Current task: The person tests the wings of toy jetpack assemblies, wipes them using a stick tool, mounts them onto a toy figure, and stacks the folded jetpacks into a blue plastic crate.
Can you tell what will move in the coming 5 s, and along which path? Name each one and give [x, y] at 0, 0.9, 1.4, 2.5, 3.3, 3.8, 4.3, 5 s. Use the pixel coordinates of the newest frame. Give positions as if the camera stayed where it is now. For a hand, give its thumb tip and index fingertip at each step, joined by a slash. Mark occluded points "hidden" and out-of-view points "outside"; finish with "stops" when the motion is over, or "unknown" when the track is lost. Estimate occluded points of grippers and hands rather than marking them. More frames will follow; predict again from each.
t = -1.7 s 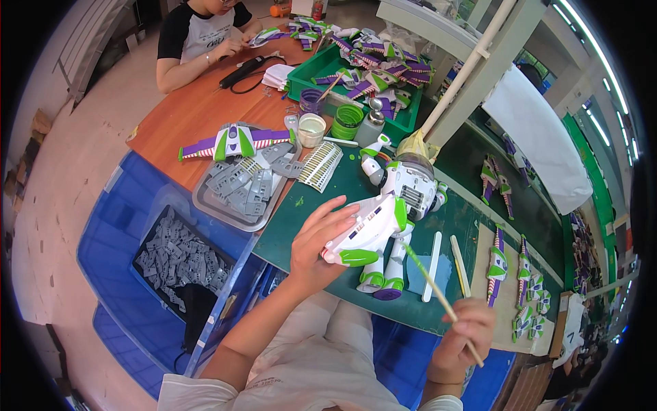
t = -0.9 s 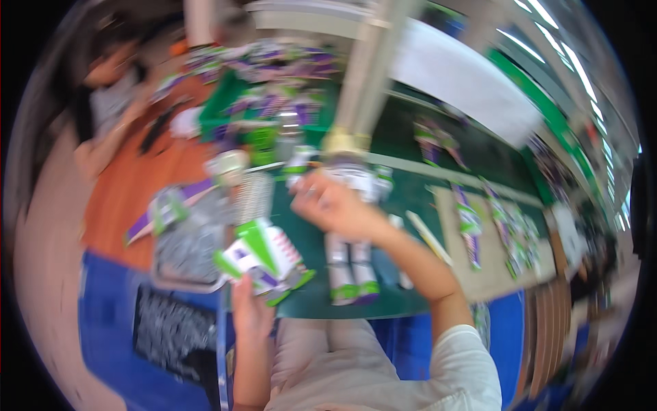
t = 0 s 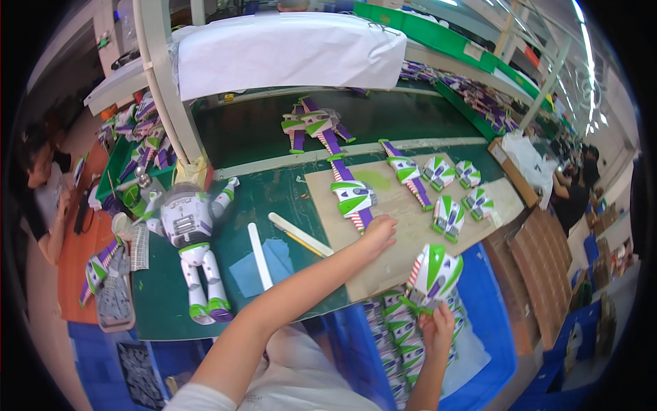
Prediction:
white and green toy jetpack: [433, 275] [404, 187] stops
toy jetpack with purple wings: [404, 170] [338, 136] [232, 210] [159, 299] [156, 282] [171, 225] [176, 216] [170, 217]
left hand: [397, 221]/[391, 218] [314, 172]/[321, 165] [185, 262]/[200, 246] [111, 290]/[140, 263] [133, 281]/[148, 274] [154, 241]/[162, 235] [169, 221]/[169, 216] [131, 219]/[135, 207]
right hand: [439, 309]/[432, 301] [414, 210]/[410, 208] [383, 205]/[386, 194] [158, 296]/[159, 277] [156, 292]/[154, 258] [164, 212]/[158, 194] [169, 196]/[173, 183] [167, 201]/[172, 183]

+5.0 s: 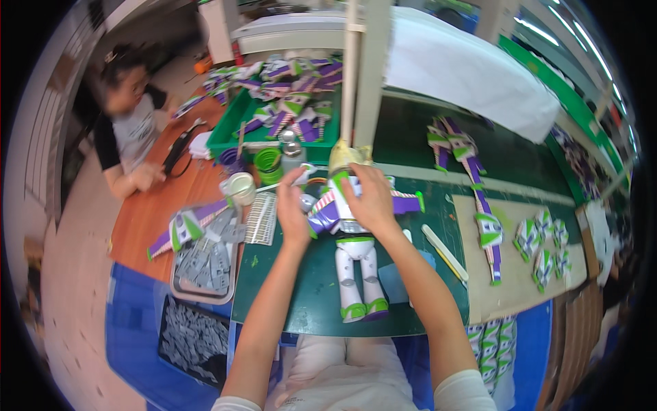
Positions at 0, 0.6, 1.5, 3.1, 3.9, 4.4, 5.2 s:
toy jetpack with purple wings: [347, 201] [349, 201] [497, 387] [495, 382] hidden hidden hidden
toy jetpack with purple wings: [489, 229] [489, 229] [489, 229] [489, 229] [481, 272] [384, 289] [357, 286]
left hand: [296, 187]/[303, 176] [323, 208]/[309, 192] [467, 398]/[490, 386] [463, 318]/[463, 307] [450, 300]/[448, 294] [295, 267]/[289, 292] [268, 286]/[312, 259]
right hand: [347, 183]/[355, 167] [374, 204]/[386, 186] [485, 398]/[514, 377] [503, 375]/[504, 390] [518, 253]/[518, 245] [461, 260]/[460, 252] [364, 299]/[368, 265]

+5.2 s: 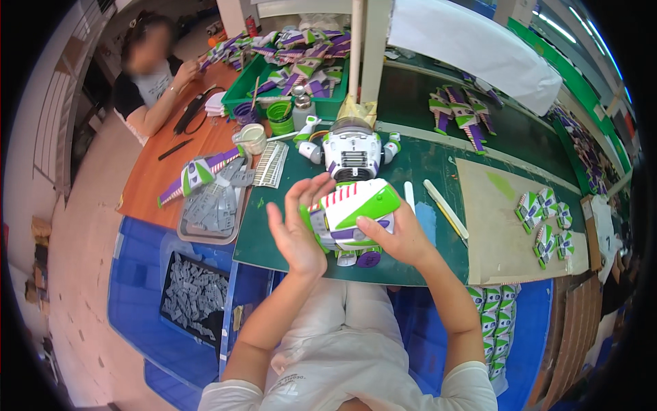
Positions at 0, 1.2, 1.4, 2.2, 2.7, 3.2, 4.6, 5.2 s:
toy jetpack with purple wings: [354, 216] [342, 206] [323, 207] [341, 156] [353, 152] [347, 146] [375, 165] [462, 309]
Buzz Lightyear toy figure: [353, 164] [353, 164] [353, 164] [353, 164] [354, 180] [351, 174] [356, 167] [356, 167]
left hand: [271, 204]/[313, 184] [288, 210]/[313, 197] [275, 200]/[304, 204] [318, 172]/[325, 168] [336, 149]/[331, 147] [276, 150]/[285, 146] [374, 190]/[343, 152] [440, 316]/[461, 260]
right hand: [359, 223]/[364, 193] [379, 198]/[372, 189] [346, 220]/[350, 195] [344, 141]/[341, 120] [358, 134]/[356, 118] [355, 129]/[356, 118] [419, 185]/[418, 155] [434, 325]/[445, 297]

